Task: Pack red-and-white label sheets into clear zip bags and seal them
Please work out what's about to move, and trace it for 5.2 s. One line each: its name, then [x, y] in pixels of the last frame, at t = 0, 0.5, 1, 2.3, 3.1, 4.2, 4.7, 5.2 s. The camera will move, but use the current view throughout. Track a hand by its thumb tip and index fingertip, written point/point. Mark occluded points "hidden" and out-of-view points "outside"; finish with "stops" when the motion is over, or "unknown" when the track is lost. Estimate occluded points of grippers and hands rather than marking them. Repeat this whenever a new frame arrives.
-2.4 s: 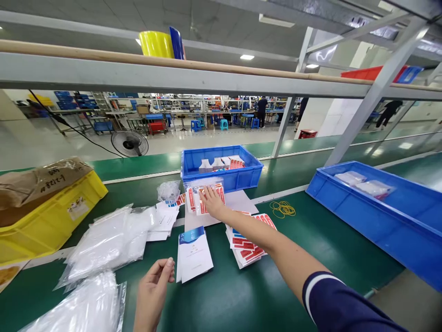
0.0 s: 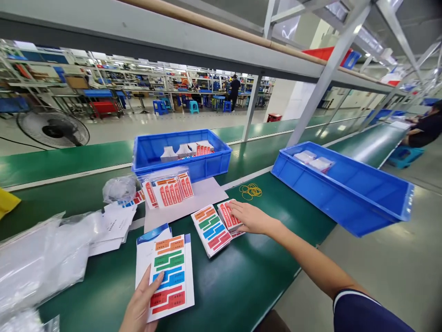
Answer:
white and blue booklet: [188, 275] [190, 274] [194, 275] [173, 323] [177, 310] [182, 294] [188, 302] [196, 286]
red-and-white label sheet: [230, 214] [230, 213] hidden [173, 327] [174, 324] [192, 324] outside [197, 320]
clear zip bag: hidden hidden hidden outside outside [167, 296] [167, 302] outside
left hand: [167, 274]/[156, 260] [172, 272]/[158, 261] [168, 272]/[159, 261] outside outside [187, 321]/[187, 329] outside outside

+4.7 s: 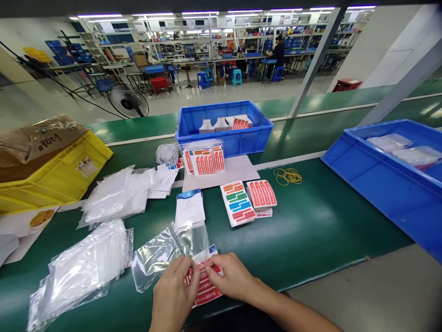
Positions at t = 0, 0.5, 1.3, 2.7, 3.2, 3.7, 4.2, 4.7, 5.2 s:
white and blue booklet: [209, 251] [217, 242] [265, 260] [202, 237] hidden hidden hidden hidden hidden
red-and-white label sheet: [205, 284] [215, 265] [261, 289] hidden [204, 237] [209, 244] [210, 251] [206, 172] [211, 162]
clear zip bag: [193, 244] [180, 265] [208, 276] [204, 238] [197, 234] [206, 241] [208, 249] [205, 167] [210, 159]
left hand: [196, 267]/[194, 278] [183, 271]/[179, 285] [235, 272]/[236, 282] [195, 237]/[197, 249] [193, 224]/[187, 216] [196, 234]/[198, 236] [206, 238]/[209, 242] [171, 212]/[167, 202] [151, 208]/[154, 207]
right hand: [208, 267]/[208, 276] [223, 258]/[220, 264] [274, 278]/[262, 271] [208, 291]/[217, 227] [217, 232]/[209, 226] [219, 231]/[214, 232] [214, 237]/[209, 239] [203, 154]/[204, 151] [183, 234]/[180, 216]

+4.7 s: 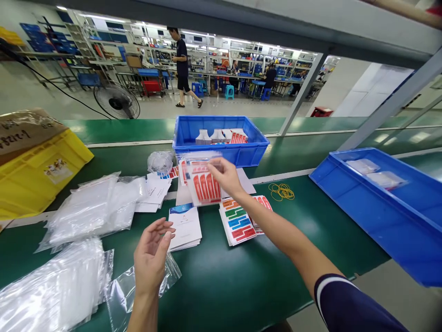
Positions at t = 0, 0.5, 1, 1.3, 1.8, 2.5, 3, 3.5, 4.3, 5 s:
red-and-white label sheet: [205, 185] [210, 175] stops
clear zip bag: [204, 181] [209, 172] stops
white and blue booklet: [184, 225] [183, 226] [182, 227] [174, 238] [167, 239] [160, 237] [191, 236] [195, 237] [193, 253] [201, 252]
multicolour label sheet: [238, 221] [238, 221] [238, 221] [238, 221] [238, 221] [235, 219] [237, 219] [237, 220] [210, 250] [218, 252]
left hand: [170, 233]/[164, 220] [145, 228]/[146, 226] [154, 225]/[158, 225] [146, 230]/[184, 217] [128, 238]/[172, 213] [124, 240]/[162, 211] [168, 230]/[195, 215] [176, 228]/[198, 216] [190, 237]/[213, 230] [196, 238]/[218, 226]
right hand: [209, 169]/[209, 166] [177, 257]/[174, 235] [186, 239]/[178, 234] [170, 270]/[163, 255] [185, 267]/[172, 259] [235, 253]/[229, 223] [243, 238]/[240, 223] [237, 204]/[233, 204] [217, 225]/[221, 223] [268, 224]/[263, 213]

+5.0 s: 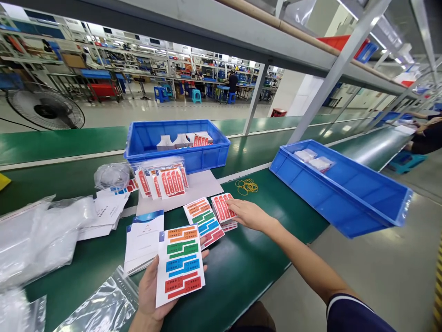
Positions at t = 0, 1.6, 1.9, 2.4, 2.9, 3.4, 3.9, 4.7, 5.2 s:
clear zip bag: [102, 309] [102, 309] [102, 309] [102, 309] [91, 331] [156, 298] [169, 288] [156, 320] [160, 331]
white and blue booklet: [160, 267] [163, 269] [168, 272] [192, 290] [200, 278] [188, 289] [182, 299] [186, 296] [188, 289]
multicolour label sheet: [182, 262] [185, 262] [201, 247] [202, 269] [204, 294] [206, 322] [207, 327] outside [209, 316]
red-and-white label sheet: [224, 207] [225, 207] [184, 268] [192, 295] [195, 287] [181, 329] outside [187, 331] [184, 328]
left hand: [154, 254]/[177, 234] [160, 252]/[182, 234] [183, 266]/[193, 251] [184, 310]/[189, 287] [140, 297]/[137, 307] [176, 325]/outside [182, 323]/[184, 322] [181, 331]/outside outside
right hand: [232, 220]/[228, 210] [239, 217]/[231, 216] [199, 304]/[194, 300] [195, 297]/[191, 282] [208, 284]/[205, 286] [188, 311]/[182, 309] [189, 315]/[185, 327] [184, 312]/[185, 319] [192, 305]/[190, 315]

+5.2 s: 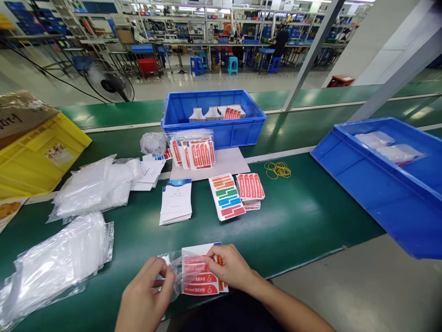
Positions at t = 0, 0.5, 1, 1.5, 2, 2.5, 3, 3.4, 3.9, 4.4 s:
clear zip bag: [178, 272] [119, 264] [176, 261] [178, 263] [176, 266] [187, 248] [191, 260] [188, 244] [165, 230] [186, 233]
white and blue booklet: [206, 247] [217, 246] [239, 253] [237, 252] [236, 253] [229, 250] hidden hidden hidden hidden
multicolour label sheet: [221, 274] [231, 276] [242, 278] [243, 278] [241, 279] [232, 276] [202, 256] [197, 234] [186, 225] [190, 235]
red-and-white label sheet: [200, 274] [214, 251] [220, 271] [223, 274] [221, 275] [214, 265] [182, 262] [191, 249] [174, 245] [194, 251]
left hand: [173, 269]/[169, 280] [145, 271]/[140, 275] [203, 260]/[200, 270] [205, 261]/[207, 265] [204, 259]/[203, 262] [208, 265]/[208, 270] [206, 275]/[207, 284] [178, 234]/[179, 240] [165, 230]/[161, 240] [180, 230]/[180, 238]
right hand: [208, 260]/[205, 267] [224, 257]/[217, 248] [228, 265]/[222, 265] [232, 269]/[224, 262] [230, 272]/[222, 266] [220, 268]/[217, 261] [205, 265]/[209, 253] [200, 223]/[195, 222] [195, 226]/[194, 225] [199, 227]/[200, 228]

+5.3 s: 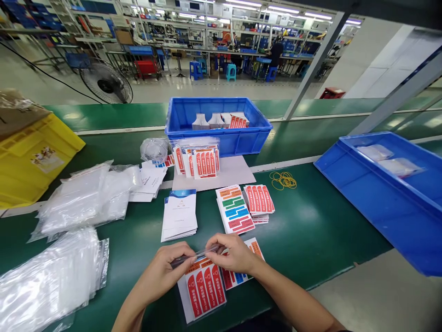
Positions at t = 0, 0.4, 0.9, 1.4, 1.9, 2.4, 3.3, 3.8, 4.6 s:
clear zip bag: [202, 285] [202, 282] [201, 280] [201, 284] [203, 275] [197, 278] [199, 162] stops
red-and-white label sheet: [205, 289] [205, 285] [203, 282] [204, 287] [205, 279] [199, 280] [200, 165] stops
white and blue booklet: [180, 213] [180, 213] [180, 213] [180, 213] [180, 213] [180, 213] [180, 213] [179, 215] [173, 227]
left hand: [194, 258]/[196, 265] [195, 258]/[196, 265] [196, 259]/[197, 262] [198, 260]/[197, 269] [193, 256]/[192, 264] [189, 258]/[191, 260] [153, 231]/[155, 219] [172, 236]/[165, 232] [175, 240]/[175, 221]
right hand: [208, 254]/[206, 253] [210, 253]/[208, 255] [210, 252]/[209, 254] [209, 257]/[207, 260] [209, 252]/[208, 253] [206, 253]/[204, 256] [198, 177]/[186, 163] [185, 202]/[190, 193] [253, 266]/[263, 243]

